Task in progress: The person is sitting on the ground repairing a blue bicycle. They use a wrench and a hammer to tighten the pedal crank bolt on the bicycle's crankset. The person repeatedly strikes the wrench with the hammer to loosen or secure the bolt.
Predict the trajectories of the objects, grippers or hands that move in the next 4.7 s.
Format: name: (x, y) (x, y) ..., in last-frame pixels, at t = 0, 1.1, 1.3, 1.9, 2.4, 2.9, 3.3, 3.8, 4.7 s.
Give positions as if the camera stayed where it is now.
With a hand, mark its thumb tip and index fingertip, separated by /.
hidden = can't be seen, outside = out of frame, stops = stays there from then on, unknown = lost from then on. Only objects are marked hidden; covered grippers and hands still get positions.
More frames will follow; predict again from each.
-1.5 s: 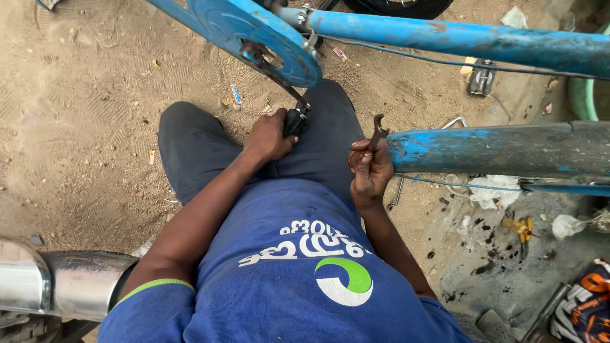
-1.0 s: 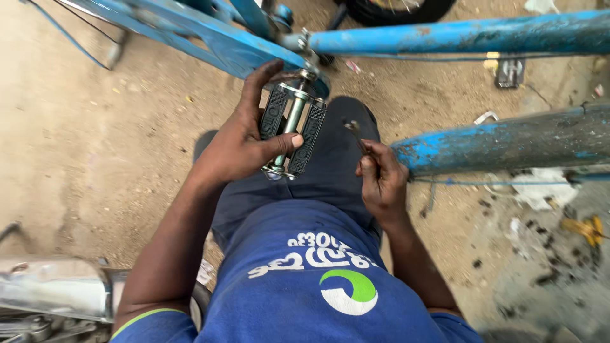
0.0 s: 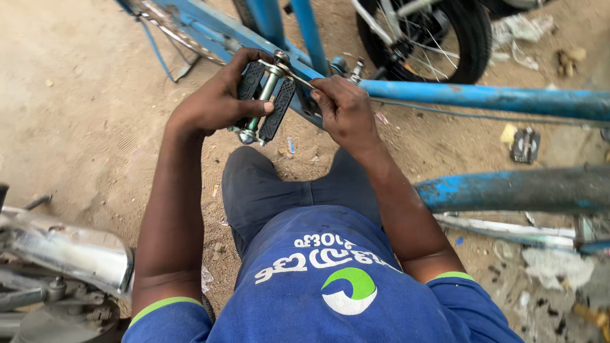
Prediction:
open-ended steel wrench: (307, 84) (259, 75) (258, 72) (270, 105) (275, 125) (280, 143) (366, 155) (427, 198) (338, 100)
black bicycle pedal with crank arm: (265, 98) (229, 92) (236, 94) (245, 109) (229, 128) (239, 129) (322, 167) (369, 188) (292, 117)
left hand: (272, 112)/(268, 59) (251, 66)/(240, 66) (258, 70)/(244, 67) (248, 117)/(233, 107) (230, 120)/(221, 126) (244, 124)/(232, 125) (325, 179)/(314, 161) (371, 206)/(362, 141) (304, 128)/(290, 69)
right hand: (313, 90)/(313, 82) (259, 86)/(271, 88) (262, 83)/(268, 87) (261, 122)/(285, 125) (238, 140)/(243, 140) (282, 151)/(285, 156) (366, 170)/(356, 169) (424, 212)/(415, 201) (345, 112)/(352, 108)

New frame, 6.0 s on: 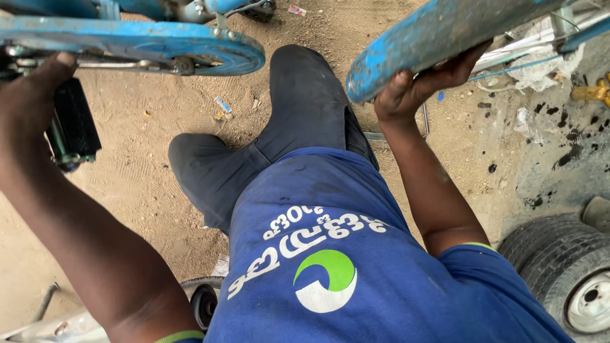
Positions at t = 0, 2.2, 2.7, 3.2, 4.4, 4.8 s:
steel-headed hammer: hidden (294, 128) (323, 104) (311, 46) (185, 22) (191, 58)
black bicycle pedal with crank arm: (69, 119) hidden hidden hidden hidden (111, 105)
bicycle front wheel with blue mudguard: (448, 33) outside stops
left hand: (72, 60)/(59, 67) (121, 32)/(135, 44) (136, 17)/(144, 17) (140, 11)/(152, 12) (126, 27)/(141, 33) (144, 45)/(143, 47)
right hand: (403, 79)/(485, 58) (380, 94)/(383, 91) (357, 131)/(359, 128) (335, 72)/(334, 64) (205, 61)/(170, 9) (202, 92)/(163, 57)

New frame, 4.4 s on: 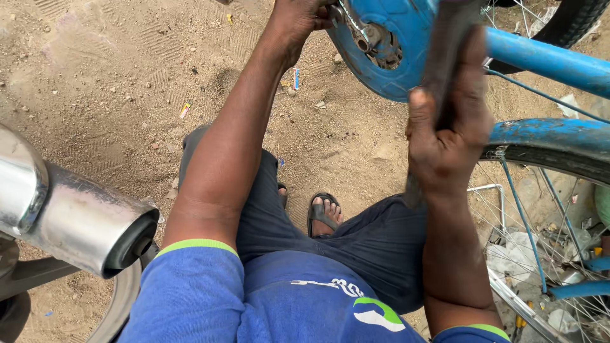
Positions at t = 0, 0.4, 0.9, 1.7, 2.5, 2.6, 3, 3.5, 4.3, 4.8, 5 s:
open-ended steel wrench: hidden hidden (319, 34) hidden (327, 33) (321, 26) (295, 30) (289, 30) (288, 54) (288, 68) (286, 18)
steel-headed hammer: (443, 62) (382, 72) (394, 76) (344, 95) (319, 138) stops
black bicycle pedal with crank arm: hidden (242, 14) (242, 25) (245, 28) (256, 31) (258, 31) (263, 32) (260, 29) (246, 17) (244, 13) (240, 11)
left hand: outside/(335, 6) (323, 13)/(321, 14) (318, 13)/(316, 22) (312, 29)/(308, 34) unknown
right hand: (418, 94)/(475, 55) (366, 101)/(399, 60) (374, 103)/(409, 69) (339, 121)/(356, 83) (323, 100)/(331, 68) (317, 79)/(333, 38) (308, 53)/(309, 39) (275, 64)/(297, 57) (244, 42)/(248, 48) (290, 81)/(293, 82) (302, 40)/(298, 26)

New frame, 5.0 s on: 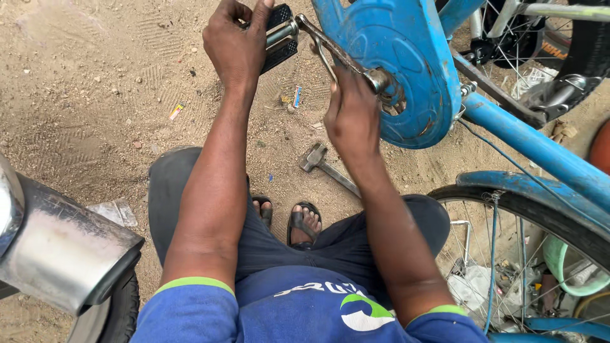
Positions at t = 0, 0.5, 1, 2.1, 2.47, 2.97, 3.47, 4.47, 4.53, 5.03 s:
open-ended steel wrench: (327, 65) (314, 29) hidden (298, 32) (301, 41) (288, 57) (277, 72) outside outside outside
black bicycle pedal with crank arm: (274, 37) (278, 36) (280, 35) (259, 19) (268, 25) (251, 1) outside outside outside outside
left hand: (268, 0)/(252, 21) outside/(255, 22) outside/(256, 21) outside/(238, 12) (269, 6)/(249, 4) outside outside outside outside outside
right hand: (337, 86)/(336, 71) (325, 30)/(324, 25) (324, 32)/(326, 31) (304, 49)/(309, 51) (290, 49)/(302, 66) (261, 27)/(268, 43) (276, 80)/(280, 86) outside outside outside

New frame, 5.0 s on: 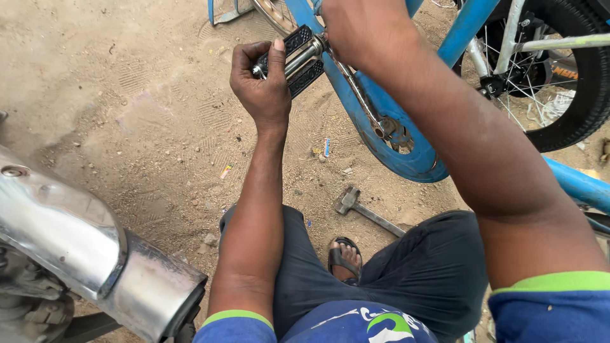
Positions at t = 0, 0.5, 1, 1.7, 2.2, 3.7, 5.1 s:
open-ended steel wrench: (327, 48) (327, 56) (327, 65) (326, 67) hidden (492, 183) (507, 79)
steel-headed hammer: (367, 213) (367, 213) (367, 213) (367, 213) hidden hidden (427, 255)
black bicycle pedal with crank arm: (295, 62) (297, 63) (291, 74) (295, 74) (296, 68) (466, 192) (368, 95)
left hand: (279, 42)/(271, 50) (280, 46)/(275, 43) (282, 53)/(273, 58) (293, 59)/(278, 52) (301, 62)/(281, 53) (452, 219)/(463, 155) (442, 101)/(498, 50)

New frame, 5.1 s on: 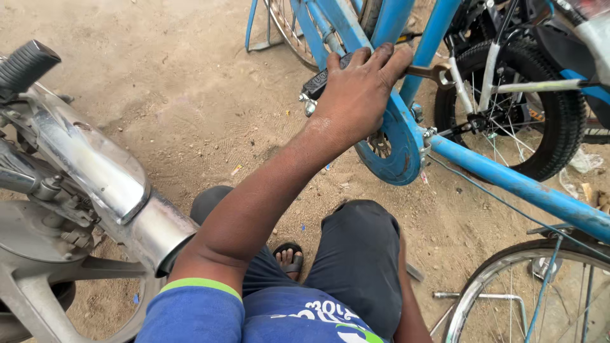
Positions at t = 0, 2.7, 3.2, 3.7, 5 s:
open-ended steel wrench: (420, 71) hidden (403, 101) (381, 105) (347, 109)
steel-headed hammer: (412, 272) (571, 171) (541, 171) (518, 154) (386, 151)
black bicycle pedal with crank arm: (322, 84) hidden (314, 80) (306, 79) (303, 116)
right hand: (402, 225)/(403, 225) (510, 180)/(561, 136) (470, 168)/(512, 118) (488, 160)/(566, 143) (382, 154)/(419, 120)

